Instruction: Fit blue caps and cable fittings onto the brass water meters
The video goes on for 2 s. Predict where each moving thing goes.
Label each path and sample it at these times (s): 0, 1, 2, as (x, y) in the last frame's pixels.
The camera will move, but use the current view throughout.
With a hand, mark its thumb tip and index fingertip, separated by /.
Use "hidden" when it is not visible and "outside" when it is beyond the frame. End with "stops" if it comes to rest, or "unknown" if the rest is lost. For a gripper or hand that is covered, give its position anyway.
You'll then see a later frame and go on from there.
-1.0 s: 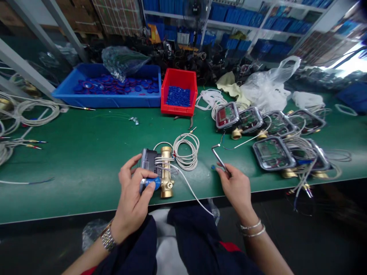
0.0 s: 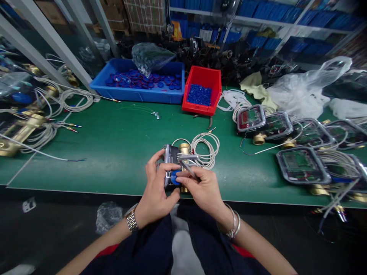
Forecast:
metal L-shaped hex key: (188, 166) (182, 168) (184, 182)
left hand: (175, 187)/(178, 168) (171, 184)/(175, 184) (173, 182)/(170, 178)
right hand: (177, 178)/(176, 179) (177, 179)/(173, 176) (202, 193)/(192, 188)

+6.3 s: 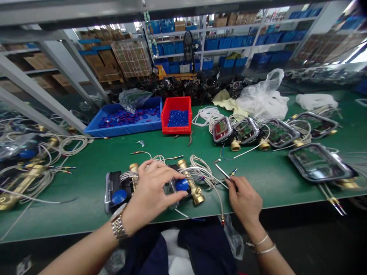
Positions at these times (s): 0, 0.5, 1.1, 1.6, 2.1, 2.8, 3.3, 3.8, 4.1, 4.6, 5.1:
metal L-shaped hex key: (224, 173) (223, 171) (223, 172) (223, 172) (223, 172) (191, 179) (192, 185) hidden hidden hidden hidden
round blue cap: (182, 185) (184, 188) (184, 187) (184, 188) (184, 189) (183, 190) (182, 191) (181, 191) (181, 190) stops
left hand: (186, 194)/(183, 178) (193, 196)/(190, 184) (188, 194)/(186, 181) (190, 193)/(187, 179) (189, 192)/(186, 183) (186, 193)/(190, 184) (185, 195)/(190, 181) (185, 195)/(188, 184) (185, 196)/(187, 184) (184, 192)/(183, 189) (184, 195)/(182, 192)
right hand: (228, 180)/(228, 179) (228, 180)/(228, 179) (227, 180)/(227, 179) (227, 180)/(228, 179) (227, 180)/(228, 178) (199, 184)/(191, 177) (192, 186)/(193, 189) (188, 188)/(190, 192) (190, 189)/(189, 192) (186, 189)/(188, 190) (189, 192)/(192, 192)

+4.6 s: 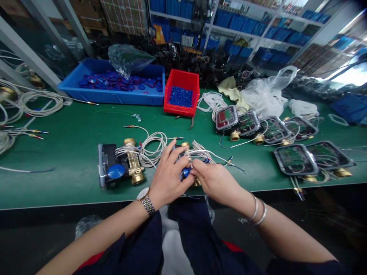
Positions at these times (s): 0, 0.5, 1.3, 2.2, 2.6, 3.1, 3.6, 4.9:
metal L-shaped hex key: hidden hidden (116, 174) (102, 175) (200, 151) (210, 186) (200, 175) (231, 154)
brass water meter with cables: (186, 165) (186, 165) hidden hidden (186, 164) (185, 165) (178, 162) (175, 162)
round blue cap: (187, 172) (185, 172) hidden hidden (182, 169) (182, 170) (177, 165) (181, 164)
right hand: (193, 170)/(193, 171) (196, 173)/(197, 173) (116, 178)/(123, 166) (107, 157)/(120, 149) (205, 132)/(200, 137) (223, 209)/(223, 210) (211, 184)/(210, 193) (241, 164)/(237, 165)

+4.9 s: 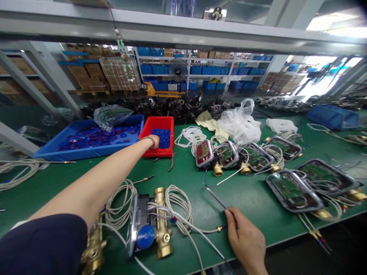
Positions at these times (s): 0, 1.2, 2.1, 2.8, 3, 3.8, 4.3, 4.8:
metal L-shaped hex key: (217, 199) (217, 200) (218, 199) (161, 230) (159, 232) (188, 220) (156, 235) (146, 249)
brass water meter with cables: (150, 224) (153, 221) (157, 219) stops
left hand: (165, 145)/(163, 141) (139, 230)/(142, 224) (147, 234)/(149, 235) (143, 238)/(145, 215) (143, 239)/(144, 214) (147, 252)/(144, 214) (148, 247)/(143, 213) (147, 247)/(144, 214)
right hand: (228, 214)/(227, 213) (227, 215)/(230, 213) (228, 217)/(229, 214) (176, 257)/(165, 229) (178, 256)/(164, 232) (184, 254)/(177, 232) (176, 258)/(163, 237) (176, 263)/(159, 243)

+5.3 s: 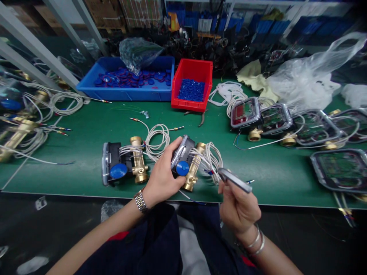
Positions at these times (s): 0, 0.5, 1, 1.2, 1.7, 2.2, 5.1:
metal L-shaped hex key: (232, 178) (189, 169) (191, 167) (232, 177) (198, 169) (212, 162) (287, 147)
brass water meter with cables: (188, 161) (189, 160) (189, 159) (189, 160) (189, 160) (187, 159) (162, 140)
round blue cap: (182, 167) (182, 167) (182, 166) (182, 167) (182, 166) (181, 167) (160, 143)
left hand: (181, 174)/(184, 140) (182, 173)/(184, 139) (180, 173)/(183, 139) (180, 172)/(183, 138) (180, 172)/(182, 138) (179, 174)/(179, 139) (147, 76)/(144, 74)
right hand: (221, 186)/(219, 172) (212, 186)/(200, 170) (210, 186)/(198, 169) (215, 189)/(214, 173) (208, 186)/(201, 169) (207, 180)/(210, 160) (273, 144)/(260, 147)

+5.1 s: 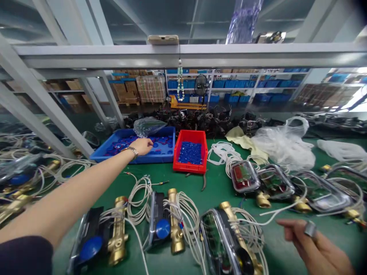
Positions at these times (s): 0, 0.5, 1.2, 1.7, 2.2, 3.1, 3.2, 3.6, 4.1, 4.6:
metal L-shaped hex key: (310, 229) (315, 240) (323, 258) outside outside (265, 262) (264, 260) (262, 261) outside (176, 263)
brass water meter with cables: (231, 244) (231, 244) (231, 244) (225, 228) (223, 229) (226, 230) (226, 229) (227, 230) (227, 221) hidden
round blue cap: hidden hidden (184, 166) (256, 260) (252, 263) (249, 264) (249, 262) (247, 261) (244, 260) hidden
left hand: (155, 147)/(153, 145) (167, 141)/(166, 138) (189, 177)/(185, 162) outside/(254, 249) outside/(251, 245) (254, 269)/(249, 255) (254, 270)/(248, 255) (258, 265)/(251, 255) (258, 269)/(252, 259) (247, 261)/(238, 247)

